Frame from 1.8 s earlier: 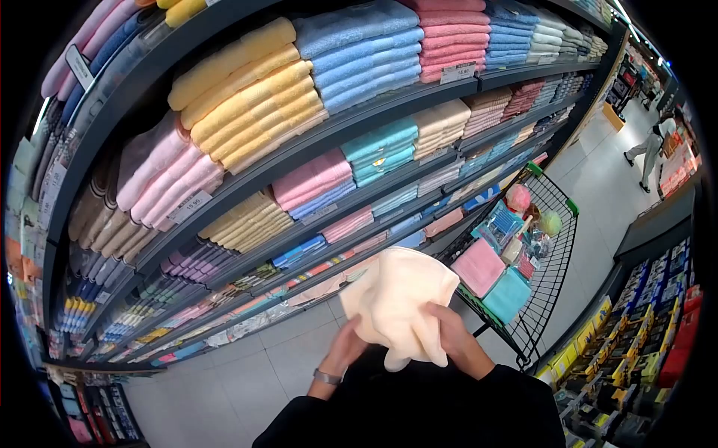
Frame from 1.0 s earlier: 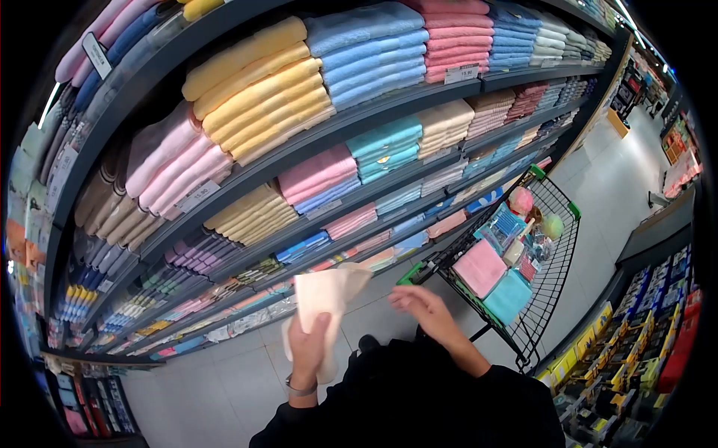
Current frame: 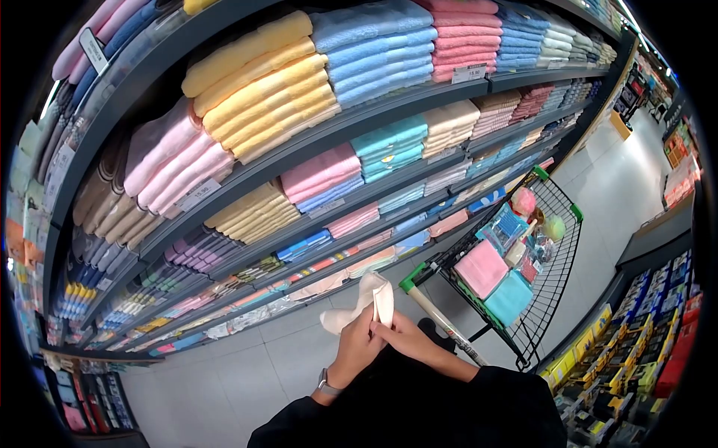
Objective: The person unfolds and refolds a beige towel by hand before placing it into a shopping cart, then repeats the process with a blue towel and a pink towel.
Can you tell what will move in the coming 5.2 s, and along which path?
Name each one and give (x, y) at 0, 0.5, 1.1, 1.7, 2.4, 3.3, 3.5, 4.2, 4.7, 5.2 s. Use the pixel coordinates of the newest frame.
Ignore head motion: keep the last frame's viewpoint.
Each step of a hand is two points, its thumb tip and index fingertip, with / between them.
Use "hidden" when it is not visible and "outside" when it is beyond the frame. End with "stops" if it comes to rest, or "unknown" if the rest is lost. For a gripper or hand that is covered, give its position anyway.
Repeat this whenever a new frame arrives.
beige towel: (374, 299) (365, 304) (369, 311) (367, 306) (370, 307) (391, 310) (390, 314) (381, 307) (448, 281) (377, 300)
left hand: (384, 324)/(380, 304) (302, 302)/(303, 289) (290, 309)/(292, 291) (294, 310)/(297, 292) (298, 309)/(301, 291) (399, 342)/(401, 320) (397, 340)/(399, 330) (362, 316)/(361, 305) (316, 326)/(311, 318) (392, 328)/(397, 310)
right hand: (375, 322)/(366, 321) (418, 290)/(408, 289) (436, 281)/(427, 276) (432, 282)/(422, 280) (432, 285)/(421, 284) (392, 301)/(382, 302) (394, 303)/(382, 304) (391, 314)/(387, 300) (473, 263)/(466, 241) (368, 326)/(355, 290)

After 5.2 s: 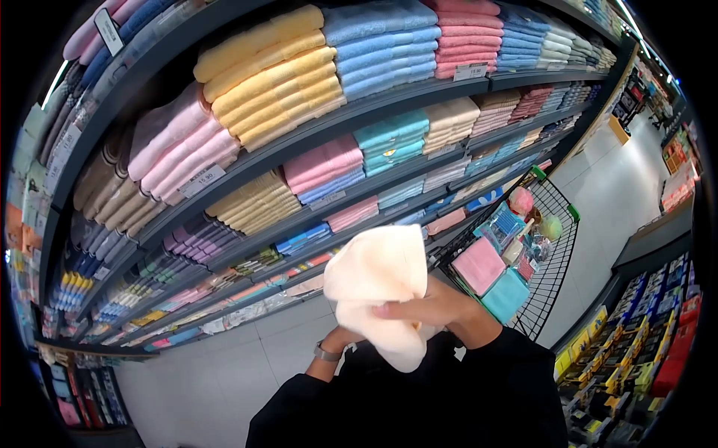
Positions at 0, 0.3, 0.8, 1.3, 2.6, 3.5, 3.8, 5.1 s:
beige towel: (379, 286) (396, 262) (409, 266) (363, 278) (370, 384) (418, 411) (387, 428) (333, 429)
left hand: (392, 317)/(397, 300) (336, 308)/(343, 300) (460, 366)/(462, 359) (307, 343)/(316, 326) (333, 360)/(338, 365) (379, 368)/(382, 364) (317, 380)/(315, 369) (256, 395)/(248, 376)
right hand: (373, 306)/(360, 273) (421, 228)/(414, 206) (378, 177)/(373, 180) (411, 202)/(400, 194) (405, 447)/(380, 442) outside outside outside

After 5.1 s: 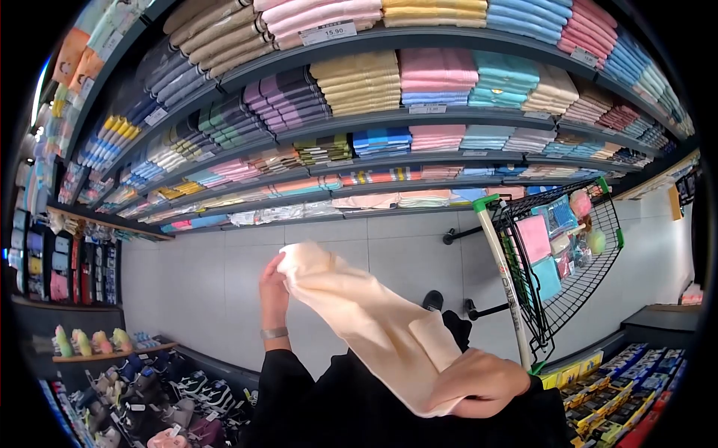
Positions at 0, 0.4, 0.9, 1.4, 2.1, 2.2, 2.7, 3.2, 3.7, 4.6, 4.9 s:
beige towel: (376, 328) (452, 322) (410, 258) (398, 282) (415, 265) (411, 265) (409, 274) (410, 273) (416, 271) (419, 278) (432, 285)
left hand: (283, 277)/(283, 253) (305, 298)/(308, 291) (311, 293)/(317, 298) (384, 281)/(394, 283) (399, 288)/(403, 273) (397, 285)/(400, 275) (404, 287)/(401, 283) (405, 282)/(400, 279) (413, 282)/(407, 282) (415, 288)/(410, 288) (400, 308)/(392, 302)
right hand: (447, 405)/(434, 405) (587, 320)/(579, 310) (515, 240)/(508, 237) (422, 274)/(419, 273) (415, 281)/(412, 280) (415, 280)/(413, 281) (416, 285)/(411, 281) (412, 289)/(411, 282) (419, 283)/(417, 279) (423, 286)/(422, 284) (483, 258)/(473, 254)

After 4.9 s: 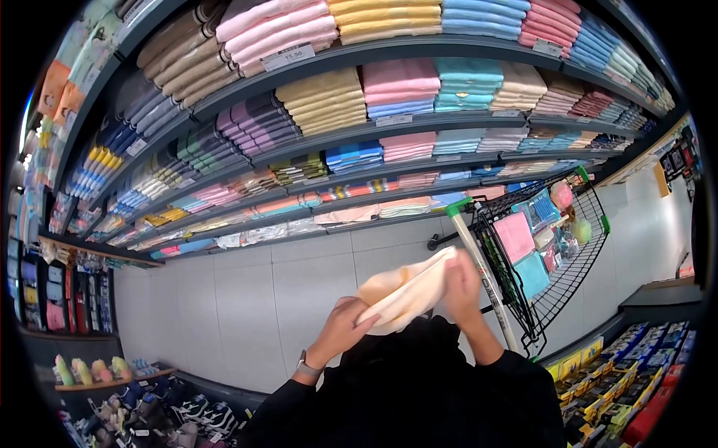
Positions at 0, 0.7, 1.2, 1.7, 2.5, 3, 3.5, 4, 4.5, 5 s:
beige towel: (404, 293) (418, 292) (405, 284) (401, 310) (414, 308) (430, 303) (419, 296) (431, 291) (420, 275) (403, 380)
left hand: (377, 318)/(368, 313) (364, 370)/(359, 364) (288, 307)/(285, 303) (288, 320)/(284, 314) (310, 315)/(307, 318) (333, 321)/(327, 322) (310, 300)/(313, 303) (349, 354)/(347, 339) (320, 323)/(323, 316) (347, 345)/(350, 344)
right hand: (450, 263)/(440, 260) (487, 230)/(479, 228) (500, 257)/(491, 245) (503, 252)/(493, 244) (514, 255)/(501, 251) (507, 248)/(499, 259) (492, 248)/(487, 251) (514, 236)/(500, 229) (495, 220)/(482, 219) (439, 320)/(418, 318)

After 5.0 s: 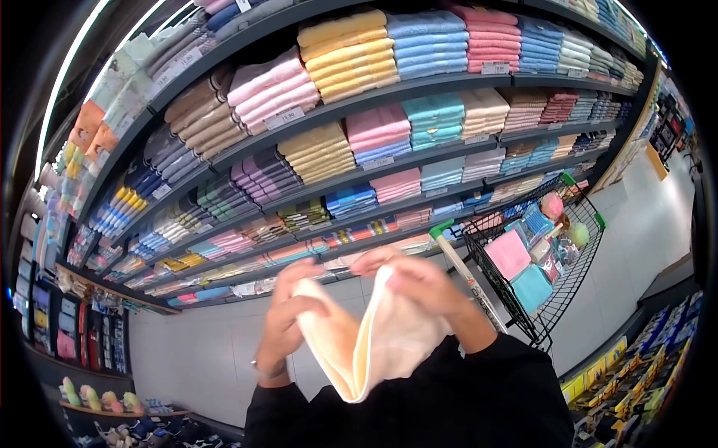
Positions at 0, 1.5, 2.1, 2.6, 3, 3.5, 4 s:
beige towel: (370, 342) (374, 294) (380, 287) (386, 286) (374, 290) (378, 306) (410, 289)
left hand: (325, 314)/(327, 312) (331, 311)/(326, 306) (368, 268)/(365, 268) (381, 268)/(376, 268) (374, 264)/(370, 260) (373, 282)/(373, 270) (376, 311)/(377, 293)
right hand: (388, 281)/(373, 284) (400, 269)/(400, 265) (391, 269)/(389, 266) (392, 262)/(392, 249) (389, 298)/(389, 293) (386, 315)/(382, 310) (428, 263)/(415, 259)

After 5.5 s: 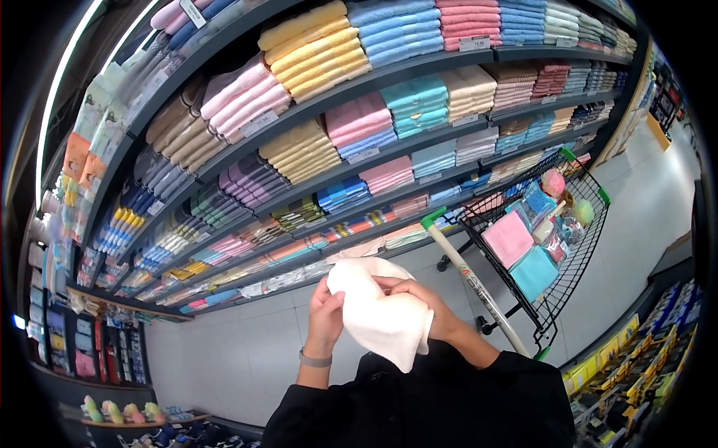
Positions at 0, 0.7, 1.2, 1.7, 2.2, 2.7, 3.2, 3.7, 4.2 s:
beige towel: (379, 310) (384, 304) (385, 304) (387, 297) (394, 293) (392, 297) (385, 305) (402, 302) (428, 290)
left hand: (342, 293)/(342, 271) (346, 281)/(351, 265) (350, 284)/(359, 273) (342, 279)/(338, 268) (370, 282)/(361, 268) (364, 289)/(358, 278) (357, 286)/(354, 281) (372, 282)/(371, 278) (403, 275)/(400, 270)
right hand: (391, 322)/(388, 299) (394, 303)/(392, 281) (389, 302)/(386, 274) (396, 287)/(388, 270) (392, 293)/(392, 266) (392, 300)/(389, 274) (389, 310)/(385, 286) (406, 306)/(401, 282) (430, 295)/(426, 270)

